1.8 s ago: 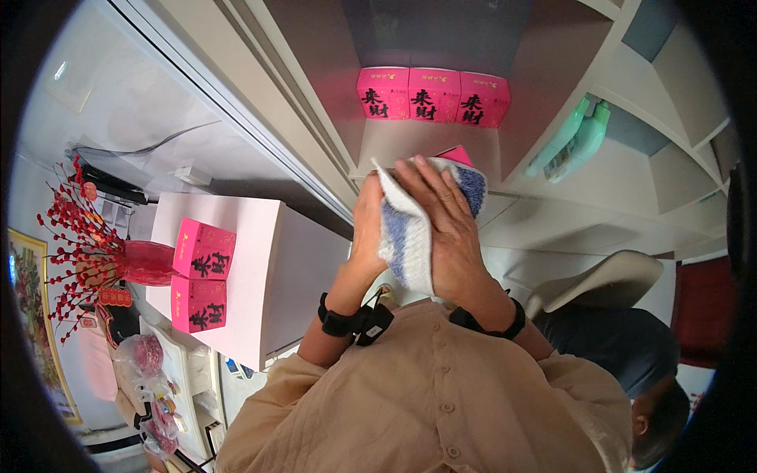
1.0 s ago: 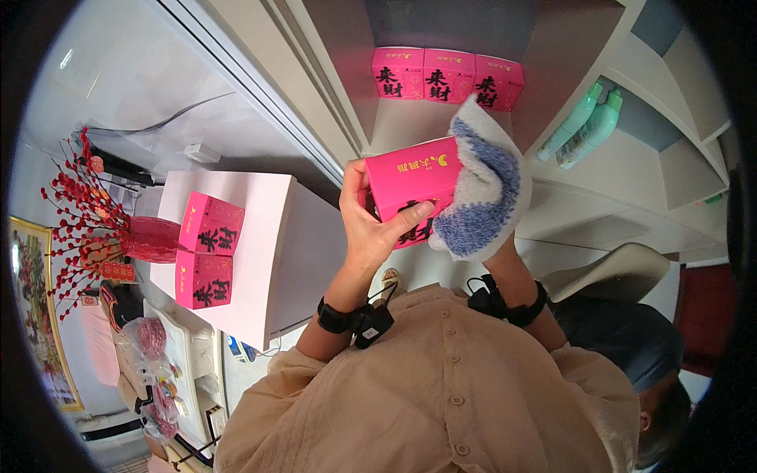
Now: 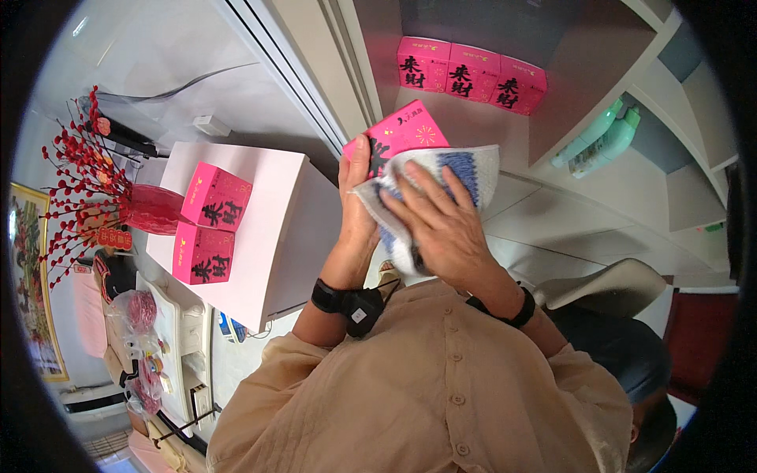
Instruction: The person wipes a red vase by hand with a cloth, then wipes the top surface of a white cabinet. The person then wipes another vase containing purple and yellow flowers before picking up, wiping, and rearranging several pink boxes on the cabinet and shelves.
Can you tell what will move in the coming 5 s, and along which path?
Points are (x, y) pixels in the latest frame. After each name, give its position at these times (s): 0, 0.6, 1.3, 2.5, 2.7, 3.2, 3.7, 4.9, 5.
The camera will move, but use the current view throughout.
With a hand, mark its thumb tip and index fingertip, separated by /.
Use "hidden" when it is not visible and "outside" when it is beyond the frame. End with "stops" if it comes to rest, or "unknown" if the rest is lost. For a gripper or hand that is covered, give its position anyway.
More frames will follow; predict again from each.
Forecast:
blue and white cloth: (444, 189) (427, 188) (466, 214) (445, 215) (451, 217) (484, 184) (469, 90) (482, 170) (495, 183)
pink box with black characters: (400, 144) (398, 163) (401, 165) (238, 184) stops
pink box with black characters: (423, 64) (423, 64) (423, 64) (423, 64) (423, 64) (423, 64) (417, 64) (447, 149) (452, 162)
left hand: (359, 140)/(382, 140) (369, 168)/(408, 153) (356, 154)/(401, 134) (255, 195)/(205, 210) (258, 195)/(207, 213) (429, 115)/(425, 79) (423, 75)/(428, 47) (449, 178)/(435, 128) (449, 180)/(424, 131)
right hand: (416, 216)/(406, 178) (419, 212)/(415, 173) (428, 182)/(431, 151) (432, 201)/(425, 190) (438, 208)/(436, 193) (475, 169)/(474, 154) (466, 87)/(471, 73) (462, 167)/(476, 129) (470, 175)/(485, 141)

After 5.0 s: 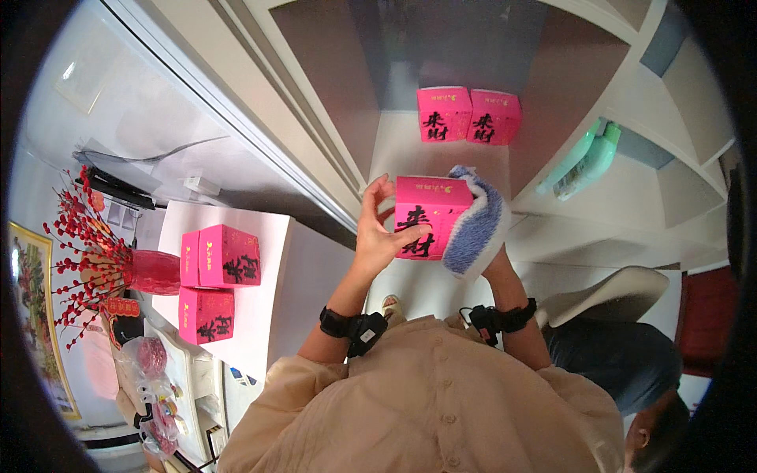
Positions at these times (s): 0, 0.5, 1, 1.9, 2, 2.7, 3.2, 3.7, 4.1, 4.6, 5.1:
blue and white cloth: (477, 225) (433, 225) (429, 250) (451, 224) (434, 230) (452, 225) (433, 258) (438, 239) (484, 255) (451, 276) (471, 261)
pink box with black characters: (428, 218) (398, 244) (398, 262) (401, 237) (388, 216) (380, 215) (396, 207) (383, 223) (412, 239) (385, 215) (381, 211)
left hand: (429, 231)/(401, 183) (427, 256)/(399, 219) (423, 265)/(397, 231) (416, 238)/(396, 215) (391, 226)/(385, 212) (362, 212)/(361, 203) (354, 210)/(399, 198) (358, 222)/(397, 208) (353, 225)/(389, 208) (349, 220)/(354, 200) (398, 239)/(347, 210)
right hand: (451, 220)/(463, 183) (432, 251)/(433, 212) (427, 258)/(424, 212) (442, 237)/(443, 210) (420, 266)/(415, 247) (440, 253)/(433, 231) (420, 276)/(414, 259) (440, 269)/(426, 251) (441, 238)/(447, 209) (439, 267)/(439, 243) (450, 264)/(451, 237)

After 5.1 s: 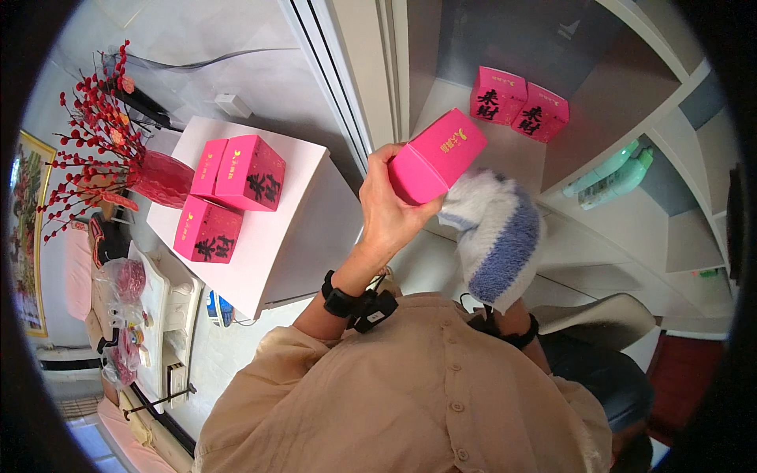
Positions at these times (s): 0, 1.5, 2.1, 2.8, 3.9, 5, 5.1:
blue and white cloth: (497, 236) (450, 225) (457, 228) (528, 257) (504, 172) (495, 236) (493, 235)
pink box with black characters: (436, 156) (225, 236) (233, 233) stops
pink box with black characters: (498, 96) (498, 96) (498, 96) (500, 97) (458, 172) (448, 187) (438, 183)
left hand: (442, 190)/(401, 148) (249, 257)/(204, 256) (252, 249)/(208, 267) (486, 111)/(475, 67) (482, 192)/(462, 153) (450, 203)/(413, 165) (434, 188)/(405, 161)
right hand: (476, 234)/(482, 209) (468, 194)/(448, 193) (479, 205)/(457, 203) (553, 240)/(544, 222) (485, 211)/(494, 178) (470, 230)/(480, 202) (464, 237)/(473, 208)

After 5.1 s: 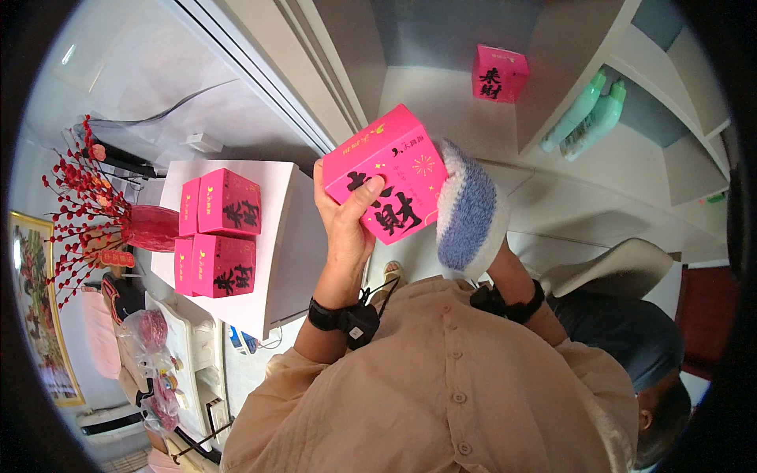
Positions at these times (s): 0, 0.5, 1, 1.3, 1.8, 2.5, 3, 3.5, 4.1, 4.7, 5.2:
blue and white cloth: (471, 210) (420, 152) (401, 173) (441, 179) (458, 208) (463, 175) (461, 203) (465, 177) (464, 183) (435, 162) (482, 164)
pink box with black characters: (387, 174) (359, 160) (354, 159) (379, 178) (390, 153) (398, 156) (368, 141) (418, 145) (388, 179) (386, 159) (392, 167)
left hand: (386, 180)/(355, 160) (346, 161)/(373, 148) (335, 156)/(351, 154) (337, 159)/(358, 154) (326, 152)/(363, 131) (343, 161)/(379, 139) (330, 157)/(330, 143) (415, 202)/(379, 153) (371, 185)/(366, 154) (362, 157)/(391, 153) (388, 176)/(367, 161)
right hand: (441, 220)/(444, 188) (395, 212)/(390, 177) (393, 222)/(381, 200) (444, 168)/(434, 153) (450, 199)/(439, 166) (428, 175)/(446, 141) (467, 186)/(465, 165) (435, 205)/(445, 149) (457, 180)/(448, 177) (422, 204)/(418, 173) (444, 194)/(448, 158)

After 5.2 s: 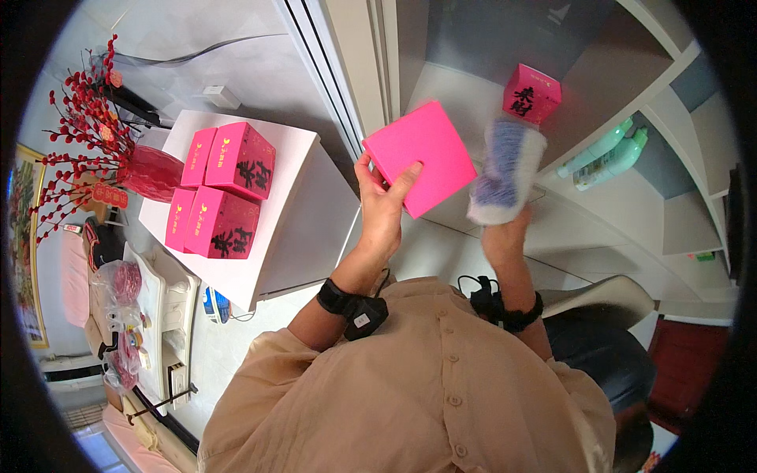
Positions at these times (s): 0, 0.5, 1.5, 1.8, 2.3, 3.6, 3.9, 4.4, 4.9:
blue and white cloth: (506, 171) (469, 159) (400, 193) (419, 192) (503, 148) (536, 181) (497, 163) (493, 177) (496, 176)
pink box with black characters: (420, 157) (410, 157) (236, 231) (229, 235) stops
pink box with black characters: (531, 95) (531, 95) (531, 95) (531, 95) (531, 95) (515, 137) (471, 170) (465, 165) (467, 199)
left hand: (416, 164)/(394, 146) (427, 200)/(391, 153) (264, 253)/(209, 251) (255, 237)/(198, 260) (359, 192)/(348, 176) (500, 173)/(484, 131) (466, 197)/(450, 152) (454, 195)/(429, 151) (447, 168)/(432, 153)
right hand: (465, 193)/(475, 159) (443, 193)/(449, 159) (410, 189)/(404, 186) (430, 186)/(423, 183) (520, 148)/(515, 141) (517, 205)/(519, 182) (477, 200)/(481, 172) (480, 195)/(483, 171) (488, 200)/(489, 178)

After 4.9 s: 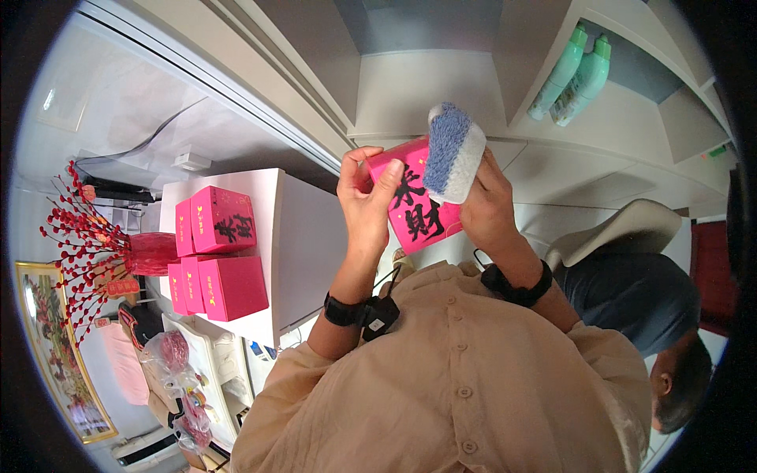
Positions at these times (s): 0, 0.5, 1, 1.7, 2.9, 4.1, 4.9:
blue and white cloth: (454, 151) (430, 158) (468, 181) (460, 210) (438, 201) (476, 130) (467, 109)
pink box with black characters: (414, 195) (381, 181) (381, 166) (389, 179) (283, 213) (235, 223) (235, 223)
left hand: (398, 163)/(380, 152) (347, 143)/(352, 148) (321, 160)/(351, 144) (326, 169)/(364, 148) (320, 219)/(281, 216) (374, 214)/(363, 200) (411, 122)/(411, 107)
right hand: (455, 179)/(447, 156) (437, 221)/(423, 203) (458, 195)/(453, 181) (449, 215)/(439, 186) (461, 182)/(455, 161) (502, 125)/(492, 108) (497, 109)/(486, 91)

